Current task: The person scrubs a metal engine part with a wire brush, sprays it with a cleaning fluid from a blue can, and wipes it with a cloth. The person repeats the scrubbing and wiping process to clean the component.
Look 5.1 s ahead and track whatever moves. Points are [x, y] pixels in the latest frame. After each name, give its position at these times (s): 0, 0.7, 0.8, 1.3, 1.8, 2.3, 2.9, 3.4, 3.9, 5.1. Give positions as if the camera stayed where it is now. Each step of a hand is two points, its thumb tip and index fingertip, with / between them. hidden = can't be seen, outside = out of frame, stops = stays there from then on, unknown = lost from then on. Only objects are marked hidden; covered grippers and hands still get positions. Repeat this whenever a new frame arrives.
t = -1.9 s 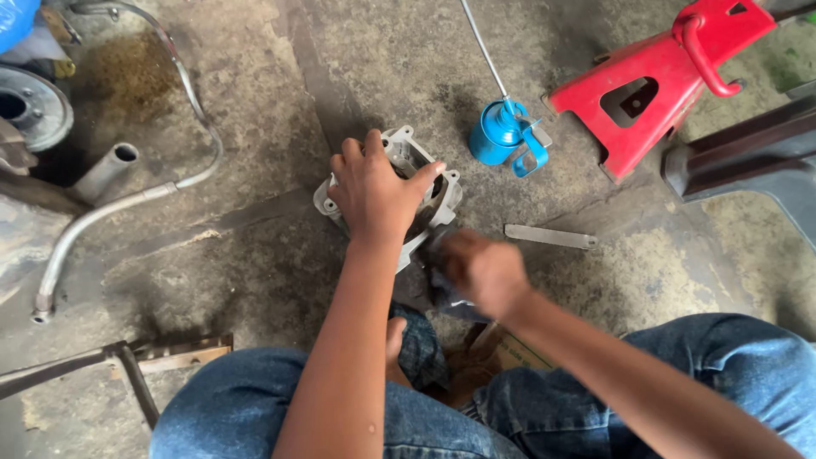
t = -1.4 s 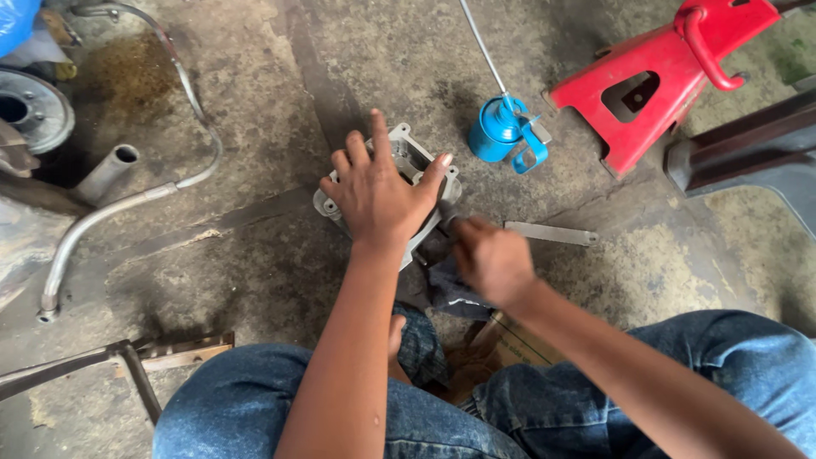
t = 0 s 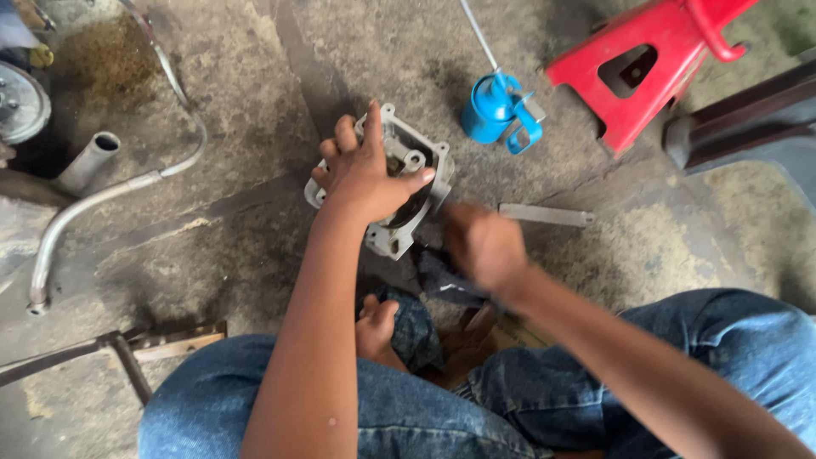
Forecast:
dark grey cloth rag: [445, 272] [456, 269] [461, 263] [461, 263] [440, 261] [438, 265] [467, 257] [457, 261] [471, 262] [452, 263]
left hand: [431, 180]/[368, 106] [405, 215]/[380, 120] [404, 210]/[371, 127] [433, 164]/[397, 103] [429, 165]/[401, 122] [431, 168]/[401, 135] [428, 173]/[404, 137] [429, 173]/[402, 135] [427, 176]/[402, 139] [425, 153]/[386, 126]
right hand: [449, 244]/[447, 235] [460, 231]/[453, 216] [472, 215]/[464, 196] [470, 216]/[467, 204] [453, 263]/[445, 247] [459, 257]/[455, 248] [470, 204]/[452, 189] [482, 234]/[472, 218] [481, 216]/[457, 199] [472, 237]/[472, 214]

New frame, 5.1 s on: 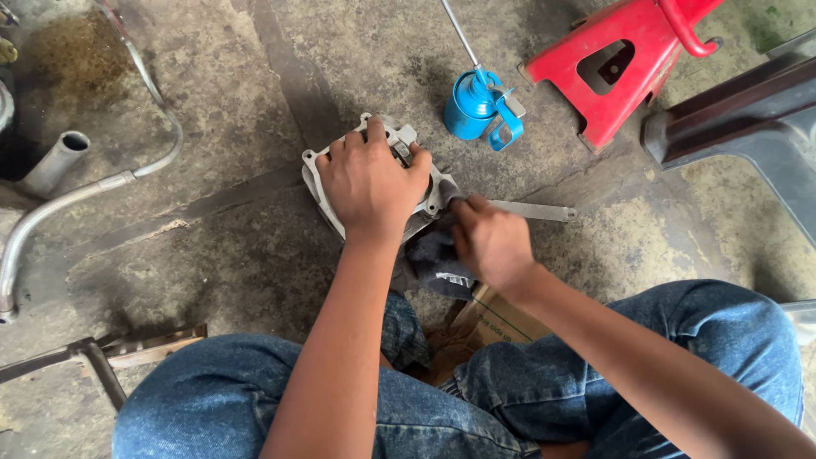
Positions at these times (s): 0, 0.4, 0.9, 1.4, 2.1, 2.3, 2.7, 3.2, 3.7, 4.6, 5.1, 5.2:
dark grey cloth rag: [440, 258] [433, 256] [445, 255] [434, 263] [466, 234] [463, 234] [466, 235] [474, 247] [448, 255] [444, 260] [434, 256] [442, 257]
right hand: [459, 231]/[457, 208] [449, 245]/[445, 225] [466, 233]/[458, 220] [449, 259]/[442, 245] [451, 174]/[436, 168] [451, 180]/[438, 172] [457, 191]/[437, 180] [487, 206]/[467, 184] [466, 234]/[440, 219] [461, 236]/[456, 211] [452, 256]/[443, 224] [458, 246]/[452, 218]

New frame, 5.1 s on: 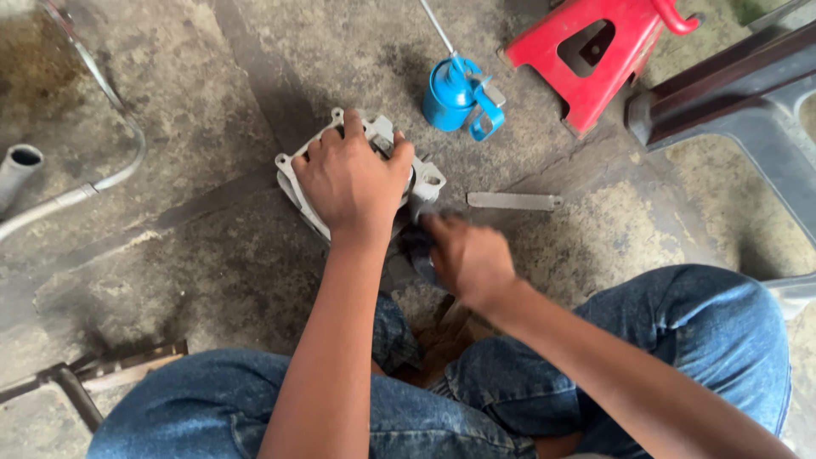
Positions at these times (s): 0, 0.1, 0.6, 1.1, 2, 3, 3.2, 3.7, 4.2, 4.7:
dark grey cloth rag: [422, 251] [431, 252] [425, 251] [475, 244] [449, 176] [437, 175] [439, 181] [452, 230] [444, 249] [448, 240]
left hand: [397, 135]/[347, 111] [394, 137]/[346, 114] [394, 135]/[344, 112] [394, 135]/[345, 112] [372, 128]/[360, 119] [362, 126]/[355, 147] [363, 126]/[355, 146] [361, 127]/[351, 147] stops
right hand: [440, 251]/[430, 218] [447, 239]/[439, 210] [441, 253]/[432, 220] [496, 219]/[509, 213] [433, 121]/[432, 102] [448, 199]/[415, 183] [444, 216]/[416, 194] [461, 192]/[463, 178] [436, 266]/[421, 251] [459, 181]/[476, 181]

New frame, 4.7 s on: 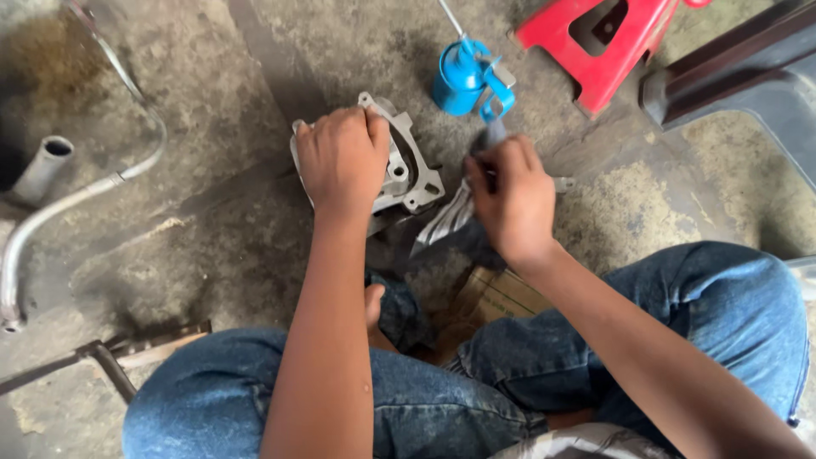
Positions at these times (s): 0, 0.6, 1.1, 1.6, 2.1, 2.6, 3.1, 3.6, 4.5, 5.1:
dark grey cloth rag: [459, 219] [465, 214] [449, 209] [442, 226] [446, 218] [451, 219] [437, 212] [465, 228] [471, 289] [471, 289]
left hand: [369, 114]/[362, 136] [373, 108]/[366, 131] [371, 94]/[359, 97] [368, 283]/[360, 263] [382, 305]/[366, 290] [399, 165]/[352, 77] [416, 178]/[358, 94] [414, 169]/[354, 96] [407, 185]/[364, 99] [381, 205]/[369, 107]
right hand: [469, 162]/[486, 162] [435, 221]/[421, 185] [457, 218]/[432, 181] [446, 233]/[425, 196] [448, 221]/[427, 187] [446, 219]/[427, 179] [465, 221]/[425, 174] [421, 246]/[397, 199] [508, 99]/[505, 87] [521, 123]/[515, 114]

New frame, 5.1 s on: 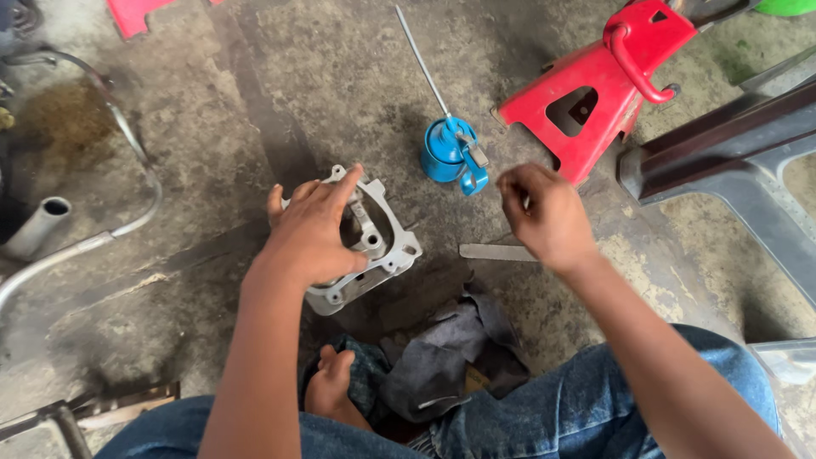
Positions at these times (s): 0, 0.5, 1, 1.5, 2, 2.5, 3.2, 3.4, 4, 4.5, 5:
silver metal engine cylinder head: [344, 238] [342, 238] [342, 241] [346, 242] [329, 251] stops
dark grey cloth rag: [449, 354] [465, 332] [479, 283] [495, 261] [466, 227] [490, 190] [557, 237] [518, 266] [520, 246] [531, 262] [488, 270]
left hand: [360, 267]/[354, 171] [347, 277]/[360, 174] [351, 282]/[365, 177] [381, 273]/[375, 169] [430, 123]/[422, 152] [346, 93]/[365, 119] [547, 220]/[534, 229] [533, 213]/[521, 230] [513, 210]/[512, 187] [507, 238]/[516, 191] [317, 155]/[308, 134]
right hand: [501, 196]/[496, 186] [494, 289]/[483, 276] [518, 211]/[504, 199] [538, 202]/[525, 186] [500, 277]/[487, 250] [697, 181]/[644, 158] [600, 150]/[599, 150] [580, 168]/[559, 143] [523, 224]/[519, 208] [516, 194]/[529, 177] [470, 212]/[459, 198]

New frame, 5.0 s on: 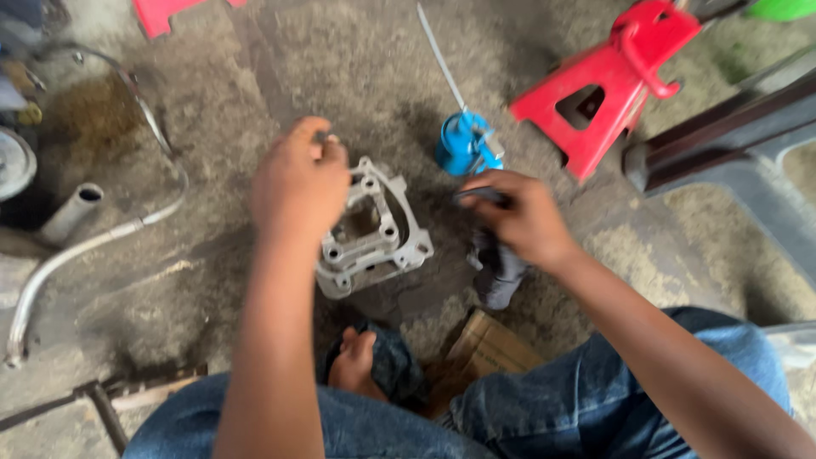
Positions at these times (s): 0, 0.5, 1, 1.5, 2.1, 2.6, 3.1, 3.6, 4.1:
dark grey cloth rag: [497, 255] [478, 234] [488, 254] [465, 248] [462, 245] [461, 239] [467, 234] [467, 241] [475, 248]
left hand: [337, 150]/[326, 132] [337, 205]/[328, 193] [355, 209]/[333, 220] [405, 167]/[386, 152] [406, 171]/[388, 179] [406, 179]/[392, 181] [407, 179]/[393, 182] [409, 176]/[393, 177] [414, 180]/[398, 178]
right hand: [478, 204]/[467, 190] [395, 222]/[388, 210] [461, 201]/[460, 197] [425, 196]/[428, 184] [423, 186]/[426, 175] [423, 197]/[426, 186] [415, 183]/[412, 173] [426, 187]/[421, 173] [423, 183]/[426, 176]

